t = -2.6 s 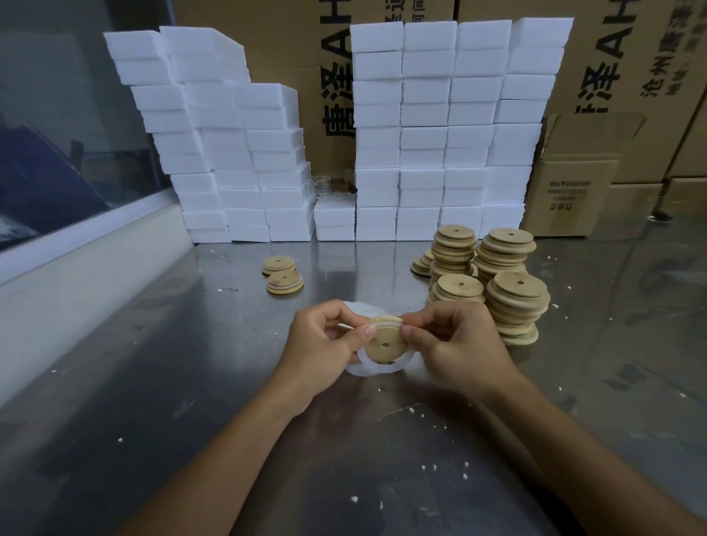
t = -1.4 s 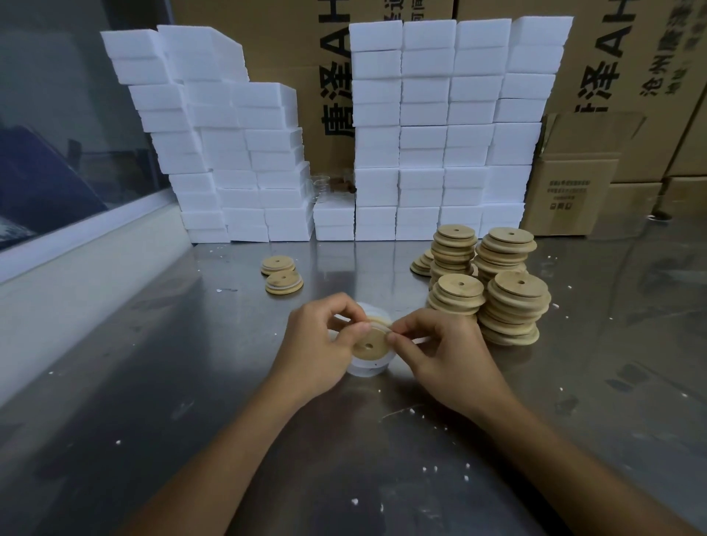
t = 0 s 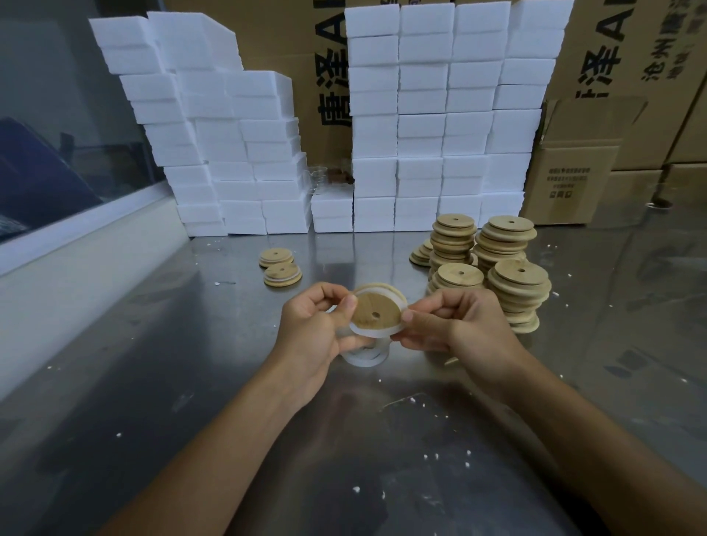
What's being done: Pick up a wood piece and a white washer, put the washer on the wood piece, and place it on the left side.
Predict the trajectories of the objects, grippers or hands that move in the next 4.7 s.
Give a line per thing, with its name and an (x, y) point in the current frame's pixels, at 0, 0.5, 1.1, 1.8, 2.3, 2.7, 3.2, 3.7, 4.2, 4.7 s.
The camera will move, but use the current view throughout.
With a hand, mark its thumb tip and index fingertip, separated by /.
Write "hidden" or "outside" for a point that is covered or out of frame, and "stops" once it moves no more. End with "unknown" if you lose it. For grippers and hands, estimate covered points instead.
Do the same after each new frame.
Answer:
left hand: (355, 302)/(354, 303) (352, 296)/(351, 300) (352, 298)/(353, 296) (370, 299)/(377, 296) (361, 295)/(361, 290) (359, 299)/(358, 299) (361, 301)/(361, 301) (352, 294)/(352, 294) (371, 297)/(376, 294) (364, 295)/(365, 295)
right hand: (402, 318)/(407, 321) (403, 308)/(402, 312) (401, 308)/(403, 310) (398, 312)/(398, 309) (399, 309)/(396, 304) (397, 323)/(393, 312) (400, 333)/(400, 326) (393, 317)/(396, 320) (403, 309)/(397, 305) (399, 309)/(395, 302)

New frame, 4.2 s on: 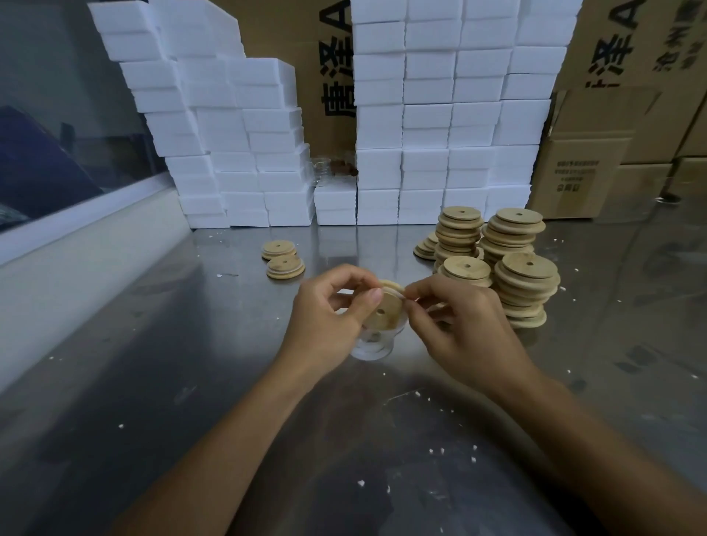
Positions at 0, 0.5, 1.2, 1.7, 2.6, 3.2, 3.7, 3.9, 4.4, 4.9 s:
round wooden lid with hole: (383, 308) (380, 304) (377, 303) (381, 305) (385, 306) (350, 267) (275, 242) (269, 232) (280, 238) (278, 240)
translucent white washer: (383, 312) (381, 310) (377, 305) (381, 307) (385, 308) (349, 266) (271, 243) (265, 234) (277, 242) hidden
left hand: (376, 290)/(382, 287) (368, 289)/(370, 288) (359, 289)/(361, 288) (363, 287)/(369, 285) (361, 290)/(364, 292) (320, 280)/(326, 284) (257, 256)/(260, 260) (256, 247)/(256, 249) (261, 250)/(268, 251) (250, 250)/(255, 246)
right hand: (409, 303)/(402, 298) (405, 303)/(400, 295) (404, 305)/(401, 303) (406, 300)/(404, 300) (394, 303)/(407, 294) (400, 298)/(409, 308) (406, 300)/(410, 311) (398, 302)/(405, 314) stops

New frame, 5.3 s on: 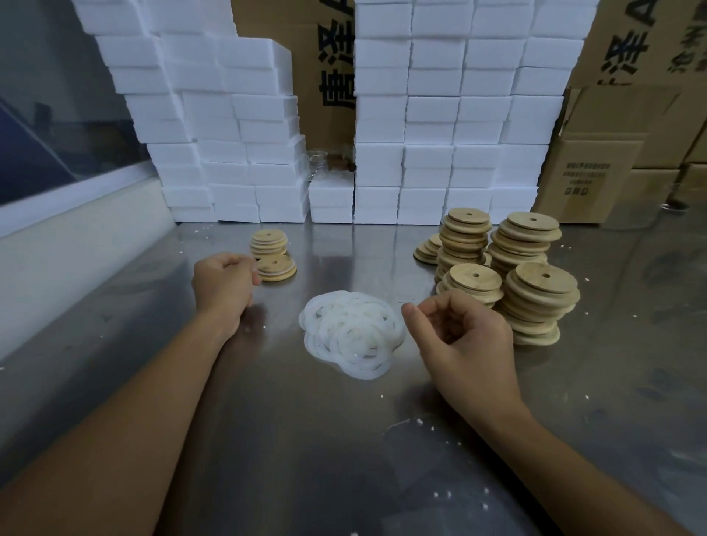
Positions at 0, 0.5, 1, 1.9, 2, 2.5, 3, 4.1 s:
round wooden lid with hole: (475, 279) (475, 279) (464, 281) (443, 286) (437, 289) (431, 296) (425, 300) (401, 310)
left hand: (246, 263)/(256, 266) (328, 314)/(317, 319) (375, 361)/(373, 362) (350, 337)/(351, 337) (347, 333)/(351, 332) (362, 346)/(365, 353) (347, 352)/(359, 358) (363, 311)/(373, 309)
right hand: (407, 307)/(414, 322) (442, 298)/(465, 251) (454, 298)/(460, 274) (430, 300)/(438, 276) (428, 303)/(429, 294) (418, 310)/(421, 304) (411, 312)/(415, 306) (417, 304)/(395, 313)

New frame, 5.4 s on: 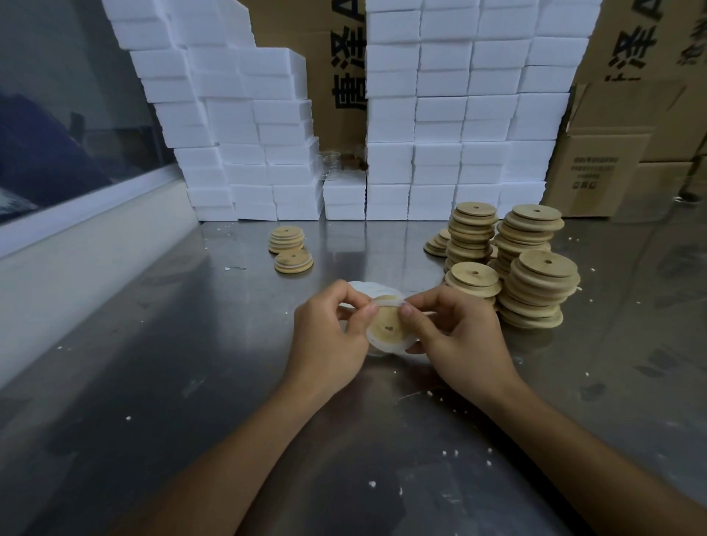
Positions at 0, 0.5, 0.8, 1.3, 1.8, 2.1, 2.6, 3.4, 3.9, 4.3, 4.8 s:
round wooden lid with hole: (388, 323) (387, 322) (388, 322) (379, 320) (380, 321) (376, 321) (373, 319) (379, 300) (381, 289) (381, 302) (387, 309)
translucent white washer: (389, 327) (387, 324) (388, 329) (379, 325) (380, 328) (376, 326) (373, 323) (379, 304) (381, 291) (379, 306) (387, 313)
left hand: (372, 303)/(370, 310) (365, 303)/(365, 309) (365, 309)/(369, 314) (355, 313)/(351, 317) (375, 305)/(373, 307) (362, 304)/(362, 307) (355, 306)/(355, 306) (351, 292)/(351, 293) (353, 289)/(353, 292) (376, 289)/(367, 283) (391, 296)/(383, 288)
right hand: (401, 311)/(400, 309) (402, 312)/(404, 312) (407, 318)/(407, 320) (402, 327)/(405, 326) (401, 324)/(395, 315) (398, 323)/(398, 319) (396, 328)/(397, 328) (407, 310)/(407, 313) (398, 309)/(405, 313) (398, 318)/(403, 319) (410, 299)/(410, 302)

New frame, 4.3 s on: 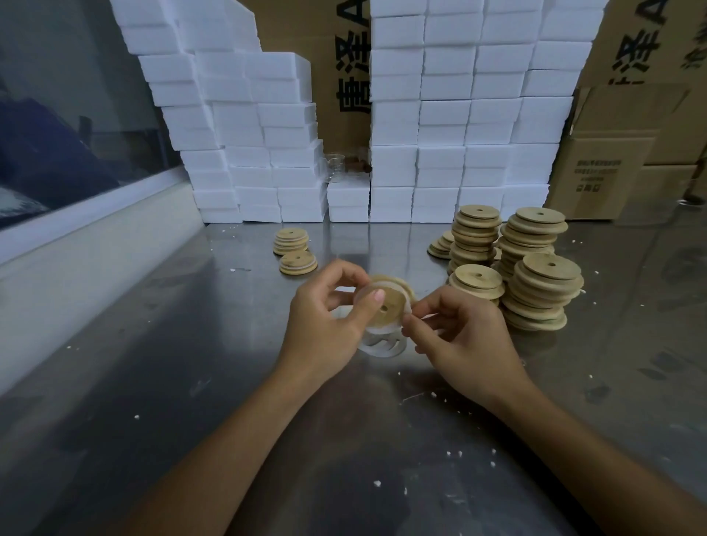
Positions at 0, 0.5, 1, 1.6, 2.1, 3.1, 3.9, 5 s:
round wooden lid with hole: (386, 304) (391, 311) (383, 314) (381, 328) (381, 317) (400, 317) (290, 253) (267, 258)
translucent white washer: (383, 307) (392, 314) (383, 316) (379, 329) (381, 321) (401, 319) (289, 254) hidden
left hand: (380, 291)/(372, 285) (396, 298)/(388, 290) (375, 299)/(372, 290) (387, 313)/(394, 301) (379, 302)/(384, 288) (377, 312)/(374, 309) (275, 271)/(278, 275) (352, 304)/(342, 304)
right hand: (402, 320)/(408, 320) (415, 301)/(415, 304) (413, 316)/(410, 317) (403, 322)/(402, 320) (408, 311)/(408, 317) (422, 296)/(417, 300) (410, 307)/(411, 312) (439, 303)/(458, 262)

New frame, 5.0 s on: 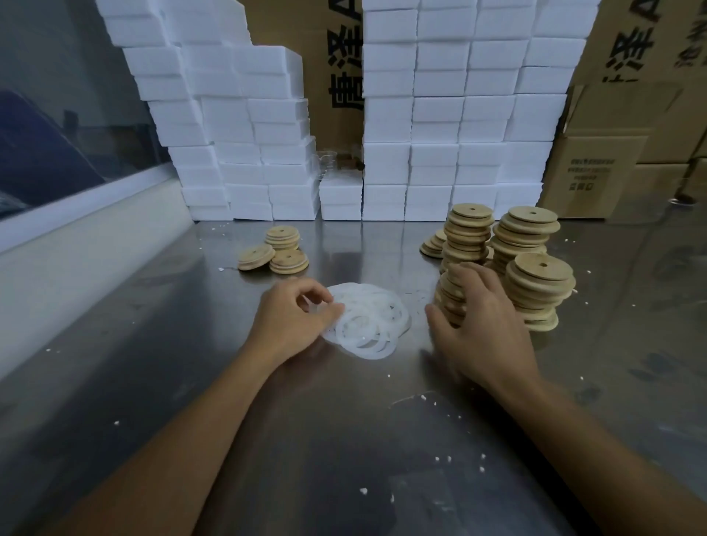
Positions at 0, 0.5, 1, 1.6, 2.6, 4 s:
round wooden lid with hole: (465, 276) (462, 283) (449, 284) (438, 284) (385, 318) (376, 330)
translucent white washer: hidden hidden (368, 337) (362, 313) (372, 323) (377, 328)
left hand: (342, 305)/(332, 304) (384, 365)/(364, 339) (367, 341)/(371, 344) (342, 297)/(362, 291) (361, 297)/(362, 301) (356, 313)/(358, 319)
right hand: (430, 303)/(449, 262) (449, 297)/(453, 278) (437, 278)/(448, 268) (438, 294)/(428, 286) (390, 311)/(393, 317) (397, 327)/(402, 331)

